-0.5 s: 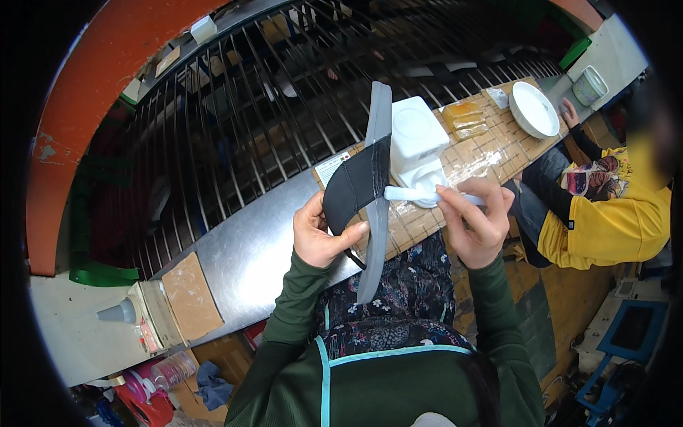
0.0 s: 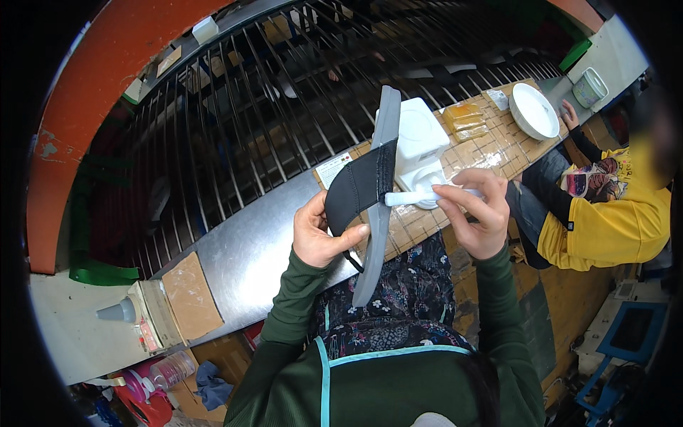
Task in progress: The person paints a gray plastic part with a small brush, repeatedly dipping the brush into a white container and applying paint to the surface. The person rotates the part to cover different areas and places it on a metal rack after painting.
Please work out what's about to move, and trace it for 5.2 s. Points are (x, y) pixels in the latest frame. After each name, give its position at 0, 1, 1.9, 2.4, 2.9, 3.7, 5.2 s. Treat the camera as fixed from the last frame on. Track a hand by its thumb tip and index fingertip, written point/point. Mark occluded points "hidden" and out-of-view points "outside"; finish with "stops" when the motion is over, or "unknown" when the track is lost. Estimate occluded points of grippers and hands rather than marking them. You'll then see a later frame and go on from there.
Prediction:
gray sandal with black strap: (374, 194) (375, 197) (373, 195) (368, 190) (372, 187) (345, 177) (351, 180)
small light blue brush: (426, 196) (425, 202) (424, 204) (419, 214) (419, 182) (409, 224) (415, 215)
left hand: (366, 228)/(353, 193) (365, 231)/(354, 196) (363, 227)/(353, 190) (360, 219)/(346, 182) (356, 212)/(345, 173) (350, 207)/(316, 170) (366, 226)/(335, 195)
right hand: (440, 203)/(440, 187) (441, 205)/(437, 189) (439, 207)/(434, 193) (430, 216)/(428, 203) (428, 196)/(425, 184) (418, 233)/(413, 221) (424, 224)/(423, 207)

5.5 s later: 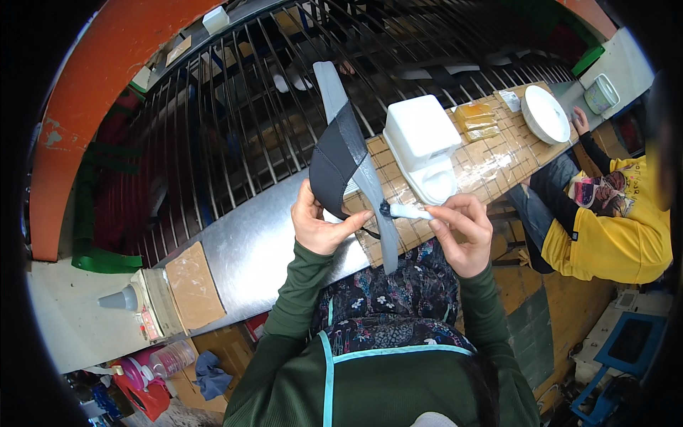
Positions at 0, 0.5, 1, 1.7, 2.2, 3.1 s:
gray sandal with black strap: (356, 169) (347, 164) (336, 157) (340, 149) (362, 141) (374, 153)
small light blue brush: (424, 215) (421, 220) (419, 220) (429, 208) (430, 175) (423, 150)
left hand: (369, 215)/(338, 183) (363, 208)/(329, 173) (353, 191)/(319, 160) (351, 163)/(323, 143) (349, 138)/(340, 131) (355, 138)/(359, 149)
right hand: (432, 223)/(433, 206) (429, 229)/(430, 212) (429, 228)/(429, 212) (435, 217)/(437, 200) (438, 187)/(438, 168) (438, 160)/(433, 143)

